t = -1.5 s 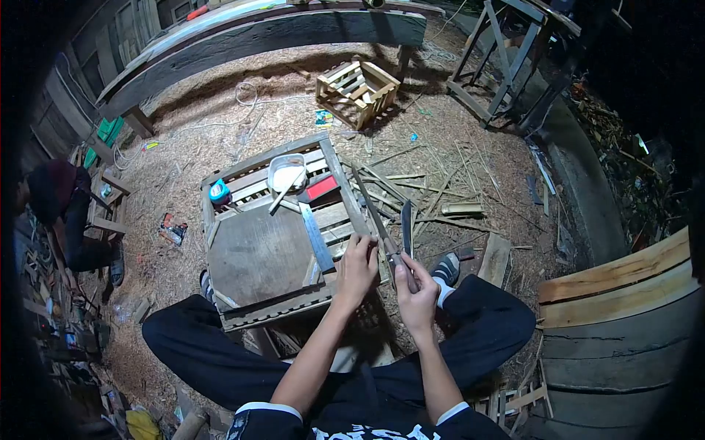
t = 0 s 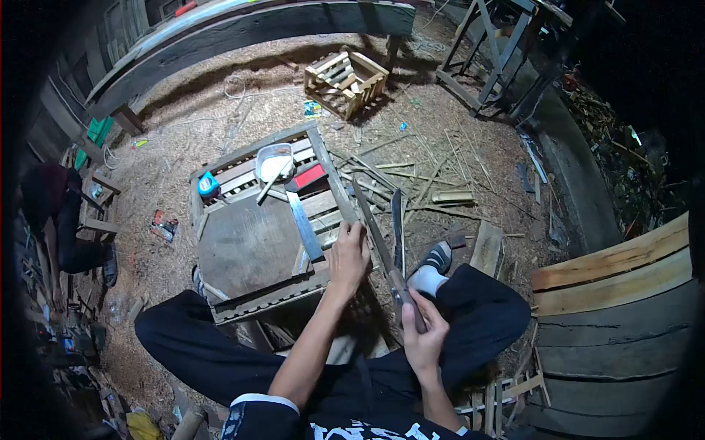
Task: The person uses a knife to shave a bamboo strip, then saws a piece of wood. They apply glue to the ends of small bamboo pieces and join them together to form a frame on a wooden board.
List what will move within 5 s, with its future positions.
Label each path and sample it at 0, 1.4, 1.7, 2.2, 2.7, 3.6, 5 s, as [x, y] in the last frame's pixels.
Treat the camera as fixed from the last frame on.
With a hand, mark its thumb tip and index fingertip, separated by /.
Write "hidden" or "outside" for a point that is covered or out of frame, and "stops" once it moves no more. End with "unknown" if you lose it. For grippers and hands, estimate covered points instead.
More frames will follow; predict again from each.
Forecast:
hand saw with brown handle: [387, 260] [366, 218] [370, 220] [389, 261] [401, 237] [368, 219] [368, 215]
right hand: [407, 302]/[410, 287] [376, 246]/[381, 236] [381, 249]/[384, 239] [406, 299]/[409, 286] [416, 291]/[423, 275] [382, 247]/[384, 239] [385, 239]/[387, 228]

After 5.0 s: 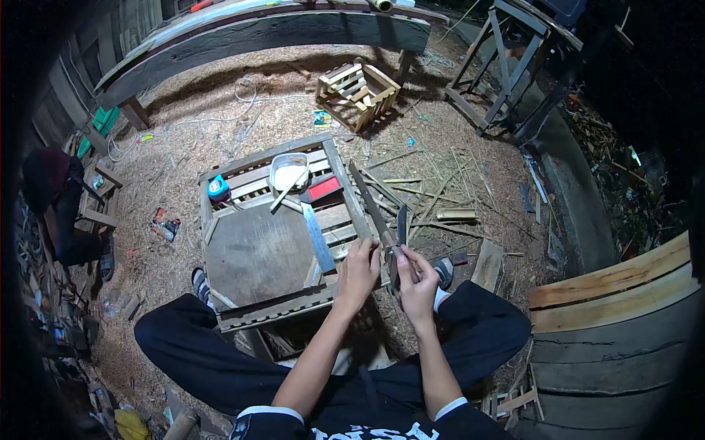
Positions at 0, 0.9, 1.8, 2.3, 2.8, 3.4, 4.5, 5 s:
hand saw with brown handle: [383, 230] [381, 232] [400, 275] [387, 237] [382, 233] [380, 234] [406, 285] [354, 259]
left hand: [377, 246]/[373, 242] [378, 247]/[373, 244] [377, 250]/[372, 245] [378, 248]/[374, 243] [378, 247]/[373, 244] [377, 249]/[374, 242] [373, 241]/[370, 238] [303, 207]/[301, 210]
right hand: [400, 254]/[401, 243] [392, 254]/[395, 246] [415, 312]/[421, 297] [403, 268]/[405, 256] [397, 258]/[400, 248] [394, 259]/[396, 251] [428, 325]/[430, 312] [389, 310]/[394, 291]

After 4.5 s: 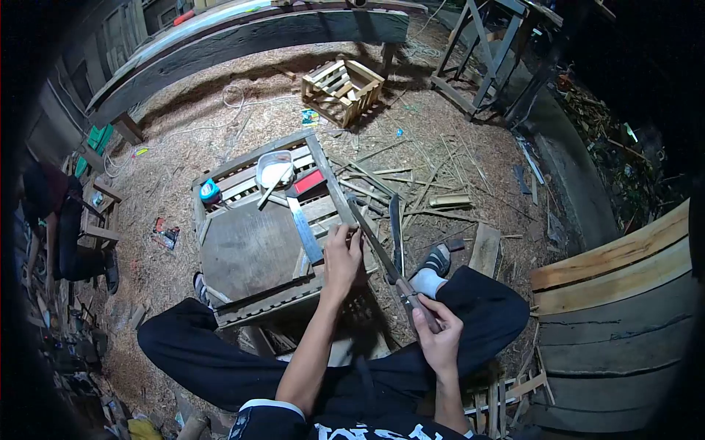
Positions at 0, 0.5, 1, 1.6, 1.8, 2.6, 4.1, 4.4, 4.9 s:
hand saw with brown handle: [390, 268] [336, 246] [280, 259] [323, 224] [321, 211] [302, 195] stops
long thin bamboo strip: hidden hidden [241, 325] [242, 331] [243, 324] [248, 297] [226, 316] [210, 305] [200, 271]
left hand: [358, 228]/[354, 225] [283, 199]/[282, 202] [219, 229]/[221, 231] [236, 260]/[239, 250] [234, 253]/[243, 244] [263, 245]/[266, 240] [282, 270]/[277, 257] [277, 268]/[273, 250] [282, 260]/[288, 235]
right hand: [416, 308]/[418, 295] [374, 294]/[378, 276] [333, 306]/[332, 288] [326, 247]/[330, 230] [328, 237]/[332, 219] [306, 233]/[296, 210] [298, 255]/[291, 245] [296, 258]/[289, 245] [301, 241]/[306, 234]

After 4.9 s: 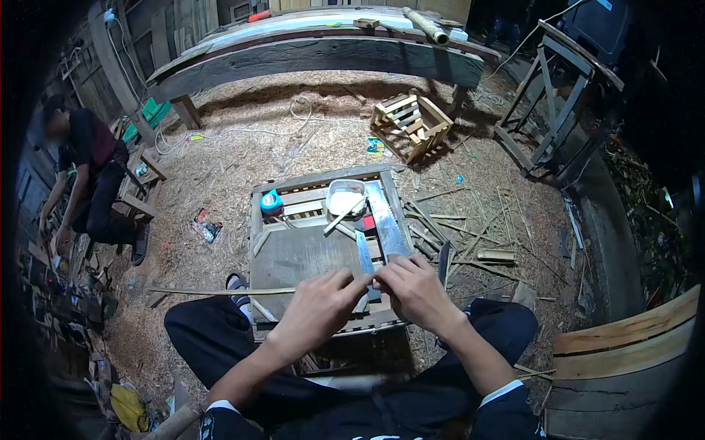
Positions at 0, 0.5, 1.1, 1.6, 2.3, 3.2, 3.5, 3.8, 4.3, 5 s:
long thin bamboo strip: [262, 291] [272, 298] [265, 301] [261, 289] [292, 248] [384, 224] [382, 221] [378, 215] stops
short cut bamboo piece: hidden hidden [359, 276] [360, 269] hidden hidden hidden hidden [309, 295] [257, 315]
left hand: [354, 298]/[366, 276] [349, 284]/[360, 269] [336, 286]/[349, 270] [337, 284]/[349, 261] [358, 293]/[371, 278] [357, 300]/[367, 284] [345, 299]/[353, 281] [288, 323]/[274, 267] [269, 325]/[243, 275] [252, 319]/[248, 301]
right hand: [376, 284]/[382, 277] [373, 273]/[379, 271] [364, 276]/[367, 279] [364, 266]/[369, 264] [376, 292]/[380, 288] [407, 280]/[415, 282] [396, 284]/[396, 266] [335, 300]/[333, 288] [311, 300]/[312, 291] [271, 323]/[265, 313]

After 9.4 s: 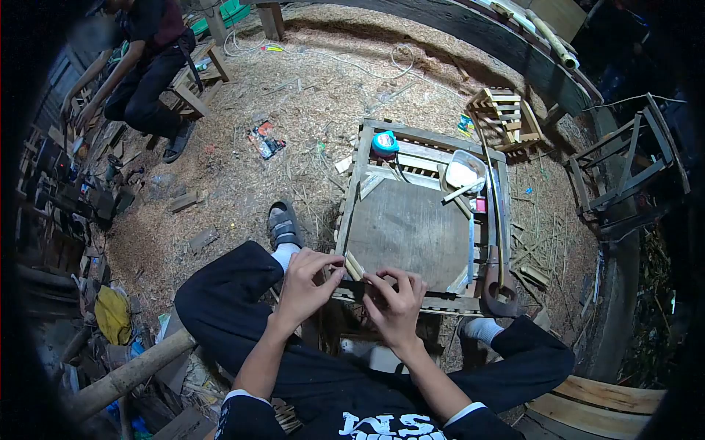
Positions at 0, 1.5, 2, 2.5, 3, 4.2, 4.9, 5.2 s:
short cut bamboo piece: [352, 271] [351, 271] [351, 269] [352, 270] [363, 273] [438, 238] stops
bamboo glue applicator stick: [463, 190] [463, 190] [463, 190] [463, 190] [463, 190] [485, 185] [489, 186] [495, 197]
left hand: [343, 271]/[341, 256] [348, 280]/[340, 262] [348, 279]/[341, 260] [348, 280]/[342, 260] [356, 272]/[351, 258] [429, 239]/[429, 228] [432, 238]/[432, 215] [436, 234]/[433, 203]
right hand: [367, 294]/[367, 273] [363, 288]/[361, 274] [363, 288]/[361, 273] [362, 286]/[361, 274] [376, 280]/[379, 270] [454, 209]/[452, 191] [471, 214]/[466, 197] [476, 227]/[472, 212]

